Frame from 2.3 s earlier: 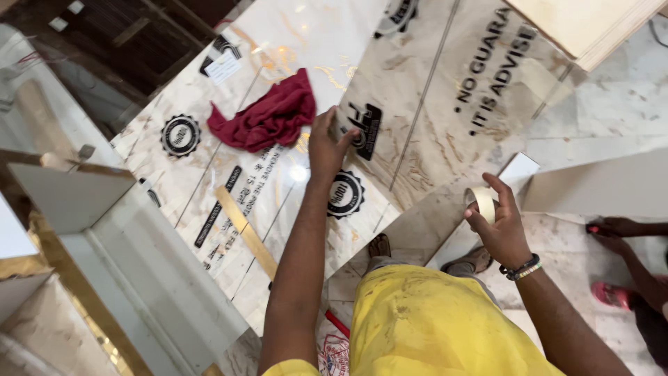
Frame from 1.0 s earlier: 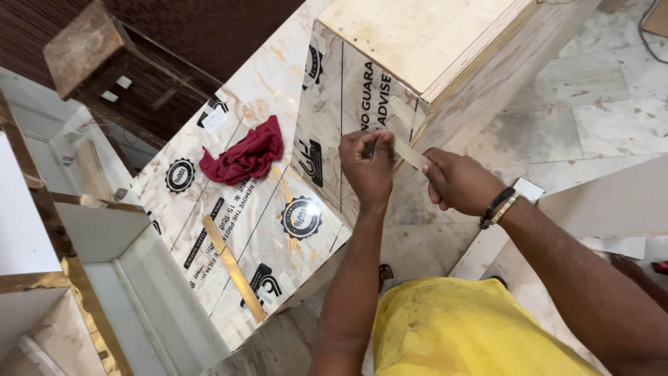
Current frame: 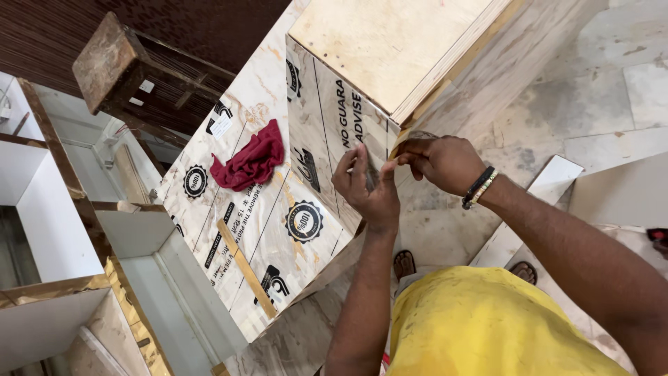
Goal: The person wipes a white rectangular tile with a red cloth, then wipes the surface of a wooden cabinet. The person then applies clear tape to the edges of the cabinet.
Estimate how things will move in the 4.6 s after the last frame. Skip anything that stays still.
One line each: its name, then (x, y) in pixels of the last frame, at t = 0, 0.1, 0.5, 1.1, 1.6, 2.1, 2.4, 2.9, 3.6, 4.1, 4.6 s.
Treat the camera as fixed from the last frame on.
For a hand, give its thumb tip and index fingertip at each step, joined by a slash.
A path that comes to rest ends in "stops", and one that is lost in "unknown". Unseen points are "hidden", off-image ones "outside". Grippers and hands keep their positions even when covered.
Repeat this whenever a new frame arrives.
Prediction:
roll of cream masking tape: (415, 143) (418, 139) (416, 164) (413, 205) (404, 205) (411, 221) (406, 221) (409, 192) (413, 155) (416, 219) (401, 231)
left hand: (397, 162)/(362, 146) (400, 156)/(364, 144) (404, 151)/(365, 148) (386, 175)/(362, 148) (365, 147)/(345, 137) (406, 226)/(398, 214) (364, 200)/(364, 200) (349, 163)/(330, 159) (396, 170)/(346, 150) (393, 180)/(339, 156) (363, 177)/(336, 156)
right hand: (408, 155)/(403, 156) (408, 156)/(403, 154) (412, 148)/(405, 153) (409, 186)/(398, 148) (396, 198)/(397, 153) (418, 246)/(403, 185) (402, 224)/(392, 196) (394, 193)/(395, 199) (406, 172)/(400, 171) (418, 194)/(403, 177) (389, 222)/(383, 197)

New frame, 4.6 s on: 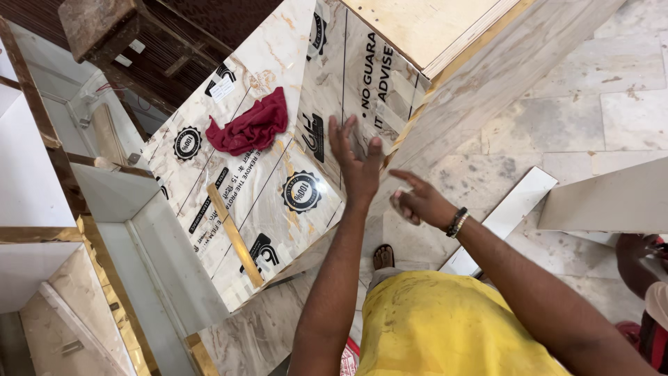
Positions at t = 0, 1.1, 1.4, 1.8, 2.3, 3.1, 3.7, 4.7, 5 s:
roll of cream masking tape: (404, 204) (421, 215) (402, 194) hidden hidden (404, 187) (393, 214) (393, 214) (382, 207)
left hand: (378, 140)/(351, 120) (414, 200)/(408, 196) (363, 159)/(362, 160) (356, 145)/(347, 144) (387, 162)/(355, 143) (395, 156)/(356, 142) (380, 181)/(354, 146) (388, 199)/(381, 198) (355, 170)/(349, 169)
right hand: (394, 192)/(389, 170) (415, 232)/(407, 175) (394, 190)/(391, 182) (392, 174)/(389, 184) (392, 165)/(391, 171) (405, 161)/(396, 171) (385, 199)/(380, 172) (398, 227)/(385, 179) (374, 197)/(373, 200)

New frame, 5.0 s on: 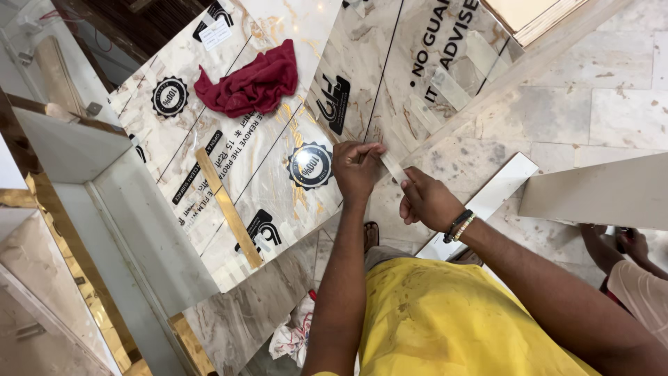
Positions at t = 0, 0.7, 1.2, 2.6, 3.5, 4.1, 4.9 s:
roll of cream masking tape: (410, 192) (431, 198) (411, 196) hidden hidden (419, 202) (414, 206)
left hand: (382, 149)/(377, 147) (364, 173)/(345, 159) (385, 170)/(379, 164) (406, 162)/(369, 133) (414, 155)/(372, 134) (402, 169)/(374, 136) (405, 203)/(388, 178)
right hand: (405, 181)/(399, 183) (419, 194)/(416, 202) (400, 187)/(397, 196) (412, 166)/(407, 164) (411, 158)/(406, 165) (417, 181)/(404, 158) (409, 227)/(412, 173)

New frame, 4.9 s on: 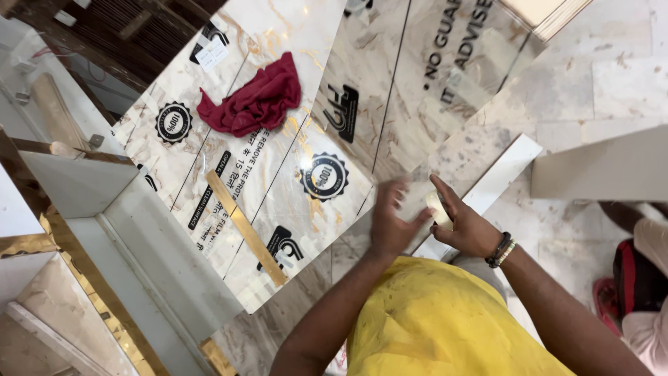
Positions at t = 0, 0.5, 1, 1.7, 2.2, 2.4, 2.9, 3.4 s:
roll of cream masking tape: (437, 209) (408, 208) (420, 191) (435, 169) (425, 168) (415, 191) (417, 220) (422, 215)
left hand: (429, 207)/(408, 184) (381, 177)/(377, 177) (376, 162)/(353, 157) (407, 180)/(383, 165) (413, 174)/(370, 154) (413, 172)/(369, 153) (404, 185)/(370, 153) (374, 154)/(342, 115)
right hand: (435, 230)/(432, 175) (402, 202)/(404, 195) (404, 185)/(404, 190) (415, 181)/(416, 174) (416, 174)/(412, 170) (416, 171)/(410, 178) (418, 202)/(410, 176) (416, 208)/(413, 180)

